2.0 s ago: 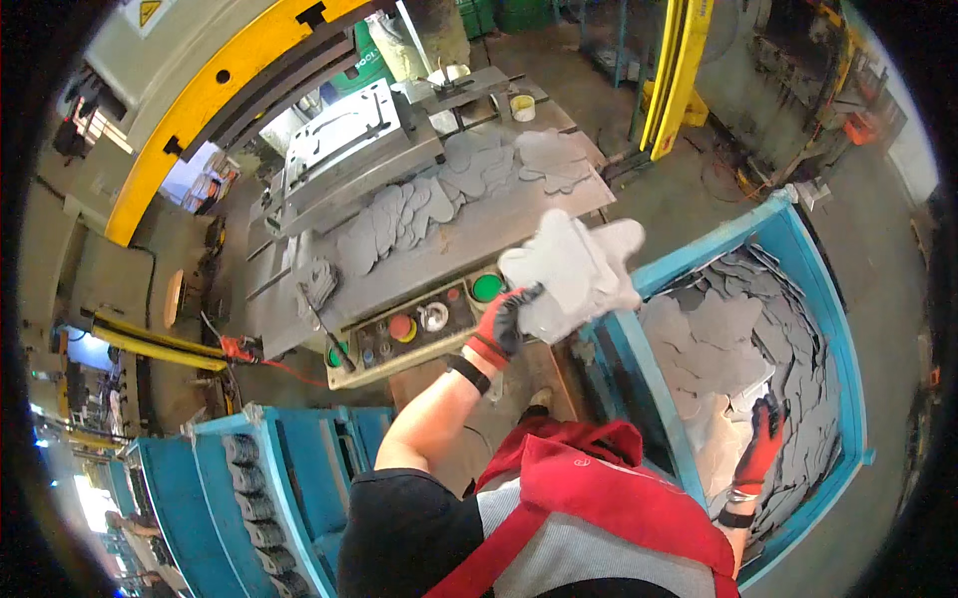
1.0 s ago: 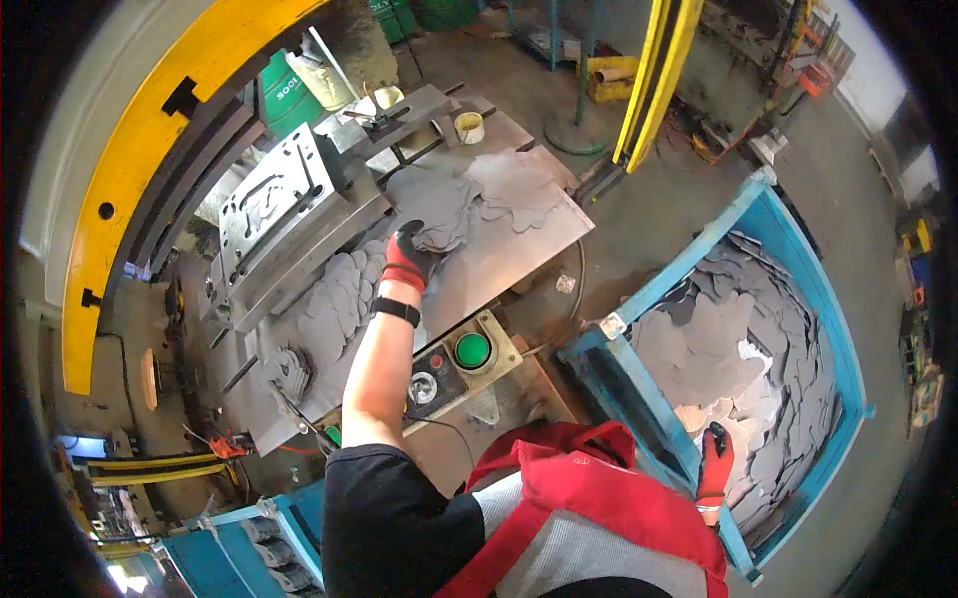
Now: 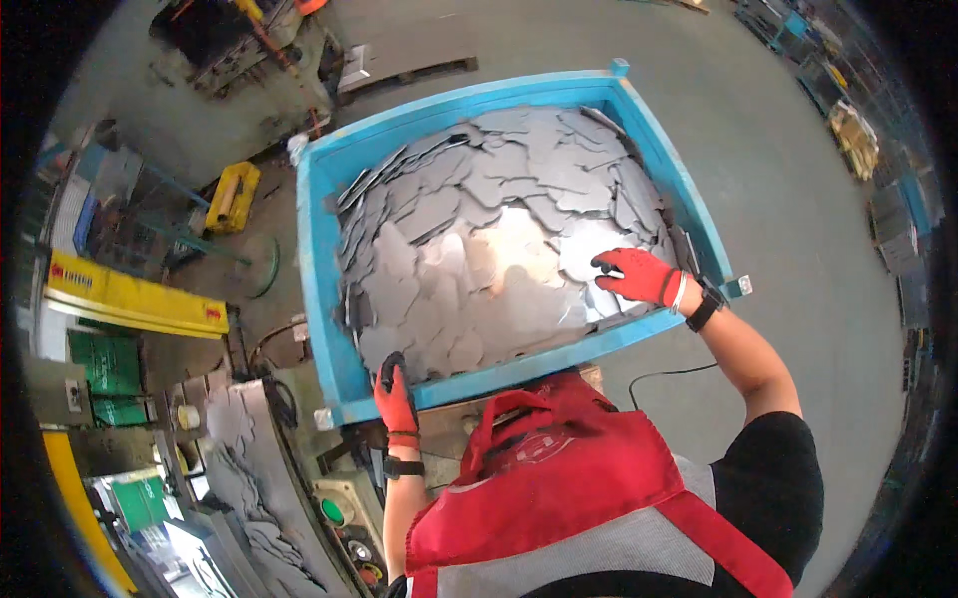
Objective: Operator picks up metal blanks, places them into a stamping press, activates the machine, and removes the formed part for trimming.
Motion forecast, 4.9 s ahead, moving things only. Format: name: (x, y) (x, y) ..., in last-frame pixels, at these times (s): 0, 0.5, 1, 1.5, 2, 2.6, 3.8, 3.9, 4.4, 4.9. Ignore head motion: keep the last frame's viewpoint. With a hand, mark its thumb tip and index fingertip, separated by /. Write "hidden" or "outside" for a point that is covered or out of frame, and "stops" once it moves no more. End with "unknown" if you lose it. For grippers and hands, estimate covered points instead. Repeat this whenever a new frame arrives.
flat metal blank: hidden (590, 198) (582, 205) (551, 257) (544, 296) (541, 311) (541, 311) (541, 311) (541, 311) hidden
flat metal blank: hidden hidden hidden hidden hidden (511, 134) (512, 178) (542, 186) (515, 280) (538, 310)
left hand: (397, 368)/(393, 359) (426, 364)/(418, 370) (429, 357)/(422, 365) (432, 353)/(426, 361) (433, 351)/(427, 358) (433, 366)/(425, 372) (433, 356)/(427, 362) (434, 356)/(429, 362) (447, 341)/(427, 333) (495, 296)/(464, 287)
right hand: (602, 284)/(598, 262) (581, 224)/(561, 171) (577, 212)/(558, 177) (575, 261)/(561, 243) (551, 288)/(535, 265) (511, 153)/(507, 119) (547, 168)/(534, 154) (553, 180)/(548, 170) (532, 276)/(515, 260) (585, 281)/(585, 271)

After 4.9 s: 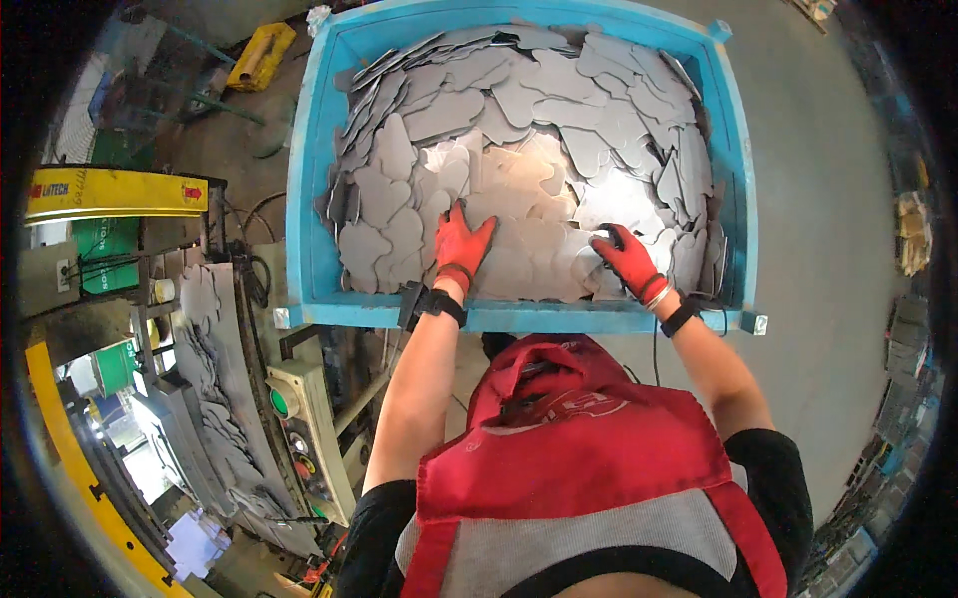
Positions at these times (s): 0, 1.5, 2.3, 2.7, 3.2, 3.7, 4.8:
stack of flat metal blanks: (534, 260) (533, 258) (532, 214) (547, 234) (497, 307) (328, 426) (216, 417)
left hand: (493, 225)/(463, 203) (518, 265)/(476, 230) (518, 283)/(485, 246) (495, 256)/(511, 242) (489, 325)/(476, 296) (370, 436)/(359, 413) (219, 430)/(227, 420)
right hand: (597, 243)/(602, 230) (551, 246)/(561, 220) (555, 263)/(552, 243) (586, 221)/(569, 218) (551, 276)/(531, 261) (372, 398)/(356, 383) (353, 394)/(355, 379)

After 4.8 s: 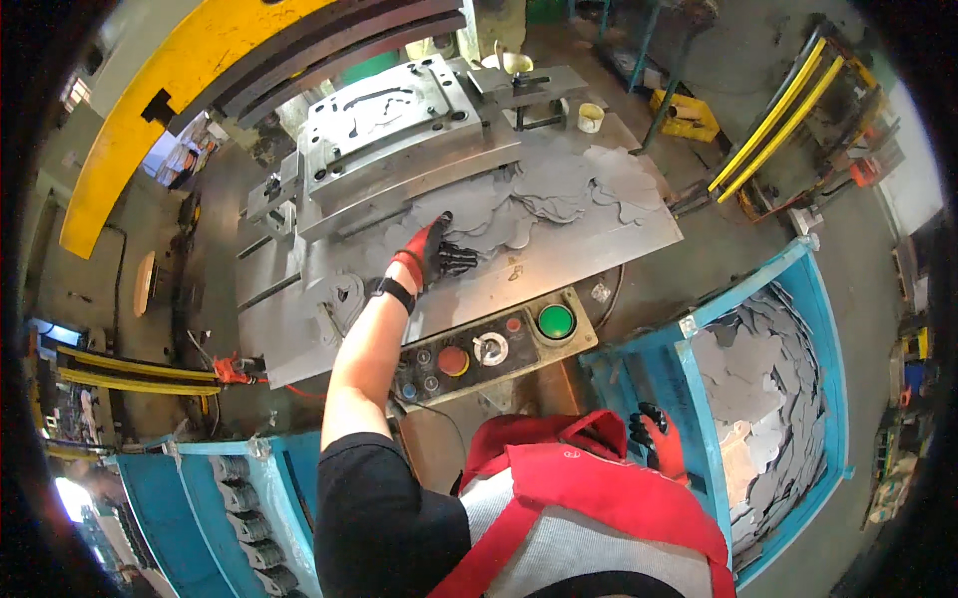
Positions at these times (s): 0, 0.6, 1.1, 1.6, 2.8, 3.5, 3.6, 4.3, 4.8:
stack of flat metal blanks: (472, 217) (460, 230) (450, 237) (436, 233) (422, 244) stops
long metal pliers: (331, 321) (331, 321) (331, 321) (331, 321) (349, 365) (345, 362) (340, 364) (293, 408) (314, 440)
flat metal blank: hidden hidden hidden hidden (421, 269) (442, 169) (428, 141) (394, 108) (370, 112)
left hand: (449, 220)/(459, 228) (454, 267)/(464, 269) (463, 272)/(459, 274) (433, 259)/(421, 269) (340, 380)/(352, 375) (358, 378)/(367, 376) (353, 385)/(360, 378) (314, 422)/(312, 413) (337, 433)/(330, 434)
right hand: (643, 418)/(641, 408) (594, 395)/(595, 383) (578, 350)/(573, 339) (545, 340)/(546, 330) (428, 293)/(398, 272) (481, 134)/(474, 123) (460, 110)/(458, 99) (414, 94)/(422, 82) (589, 255)/(594, 240)

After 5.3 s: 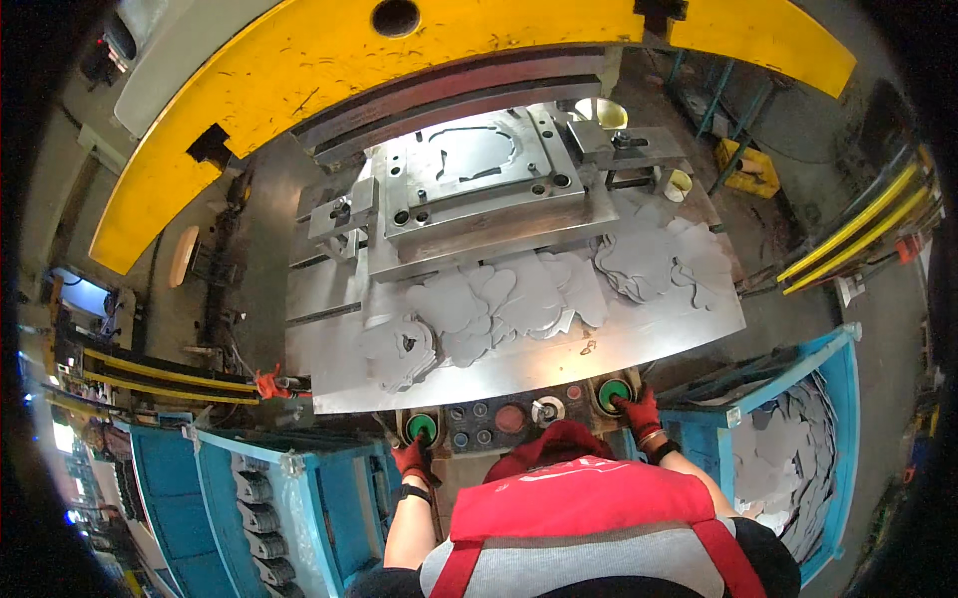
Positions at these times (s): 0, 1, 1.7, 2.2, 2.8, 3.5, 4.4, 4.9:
long metal pliers: (394, 438) (350, 419) (461, 197) (379, 374) (387, 407) (347, 414) (358, 458) (393, 437)
flat metal blank: (473, 152) (473, 152) (483, 152) (387, 304) (404, 351) stops
flat metal blank: hidden hidden hidden (511, 322) (507, 318) (499, 156) (477, 154) (477, 154)
left hand: (417, 435)/(399, 438) (356, 438)/(371, 420) (440, 192)/(470, 220) (374, 397)/(405, 407) (392, 423)/(406, 429) (353, 428)/(374, 428) (371, 452)/(370, 453) (421, 432)/(403, 438)
right hand: (616, 400)/(641, 387) (617, 395)/(632, 378) (653, 404)/(657, 393) (497, 335)/(496, 303) (508, 337)/(486, 314) (547, 135)/(548, 129) (656, 347)/(662, 334) (616, 401)/(649, 384)

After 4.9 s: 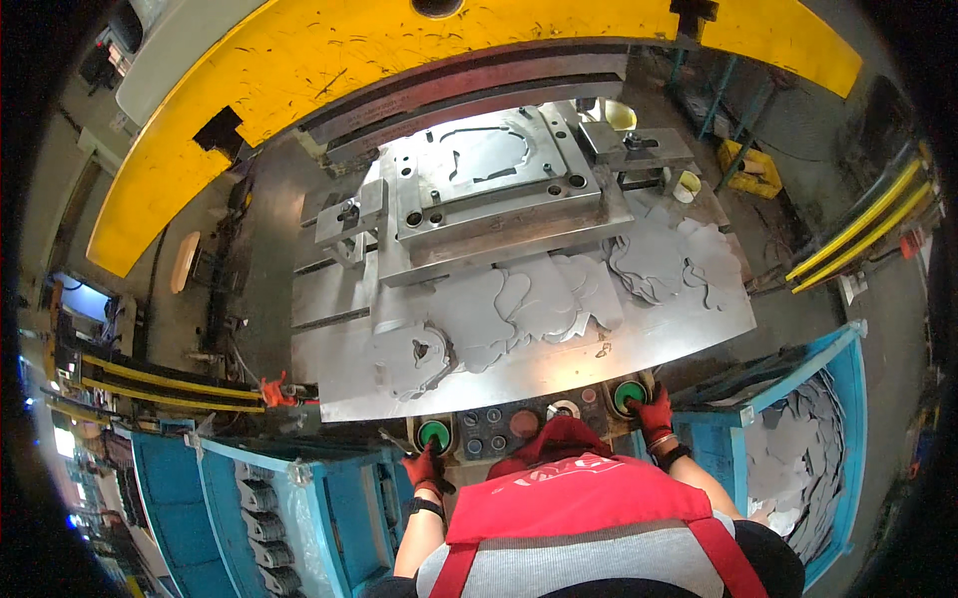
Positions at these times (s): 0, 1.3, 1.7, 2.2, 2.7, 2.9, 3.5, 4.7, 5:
long metal pliers: (401, 446) (450, 258) (448, 198) (383, 400) (394, 420) (383, 418) (345, 413) (396, 459) (400, 440)
flat metal blank: (485, 155) (485, 155) (483, 150) (400, 323) (411, 357) stops
flat metal blank: hidden hidden hidden hidden (511, 330) (533, 320) (572, 193) (485, 153) (485, 153)
left hand: (430, 440)/(411, 446) (438, 284)/(473, 292) (436, 206)/(462, 234) (382, 424)/(413, 436) (399, 439)/(416, 446) (387, 438)/(406, 442) (351, 429)/(373, 434) (407, 453)/(401, 452) (430, 443)/(403, 442)
right hand: (627, 403)/(660, 385) (640, 413)/(657, 392) (660, 413)/(666, 396) (515, 350)/(515, 311) (508, 358)/(489, 330) (547, 336)/(529, 316) (612, 174)/(612, 152) (662, 382)/(676, 371) (624, 405)/(663, 382)

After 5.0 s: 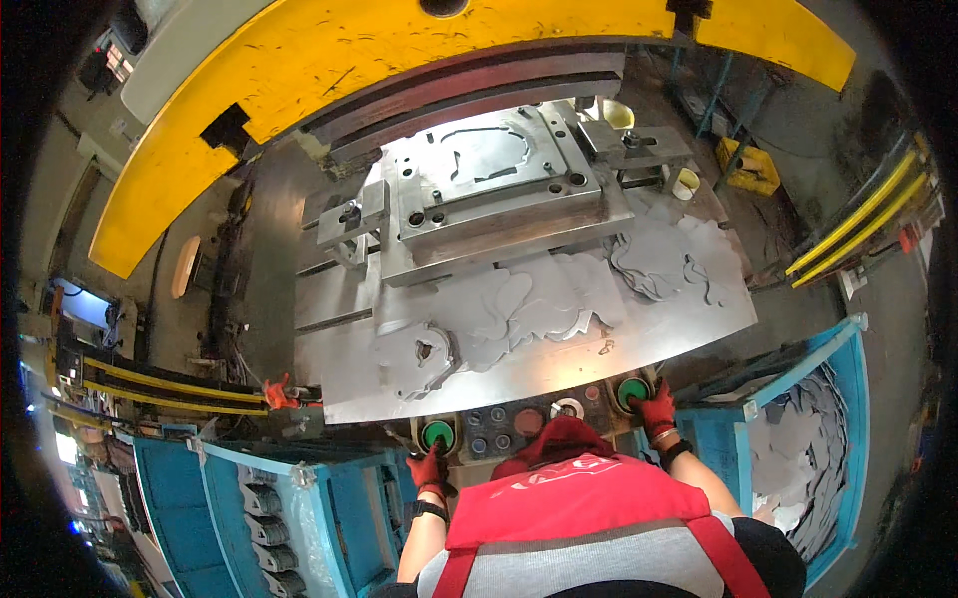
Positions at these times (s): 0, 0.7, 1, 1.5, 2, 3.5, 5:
long metal pliers: (404, 441) (405, 443) (387, 473) (458, 215) (426, 236) (342, 414) (412, 447)
flat metal blank: (485, 154) (485, 154) (485, 154) (485, 154) (453, 163) (418, 356) (418, 356)
flat metal blank: hidden hidden hidden hidden hidden (678, 249) (495, 153)
left hand: (434, 443)/(407, 442) (434, 438)/(424, 443) (392, 469)/(402, 466) (445, 235)/(478, 251) (415, 267)/(448, 289) (349, 427)/(372, 430) (428, 450)/(418, 449)
right hand: (628, 403)/(667, 380) (631, 401)/(664, 379) (630, 399)/(662, 376) (644, 399)/(658, 381) (658, 363)/(664, 343) (712, 251)/(714, 221) (643, 395)/(669, 379)

